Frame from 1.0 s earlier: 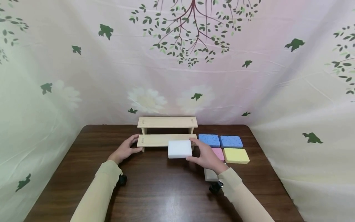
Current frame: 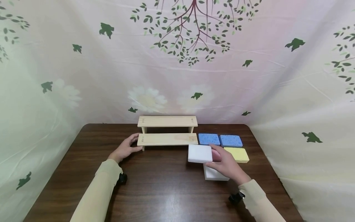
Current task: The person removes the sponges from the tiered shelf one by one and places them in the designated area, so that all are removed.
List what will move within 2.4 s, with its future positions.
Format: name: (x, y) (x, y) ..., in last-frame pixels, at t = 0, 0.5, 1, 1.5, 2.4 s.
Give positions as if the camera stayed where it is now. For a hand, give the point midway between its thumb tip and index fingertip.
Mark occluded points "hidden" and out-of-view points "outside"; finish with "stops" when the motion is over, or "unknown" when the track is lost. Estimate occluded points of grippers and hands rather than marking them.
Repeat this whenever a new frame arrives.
white sponge: (200, 154) (209, 156) (219, 157) (228, 158) (242, 165)
right hand: (210, 156) (219, 159) (230, 160) (239, 161) (253, 168)

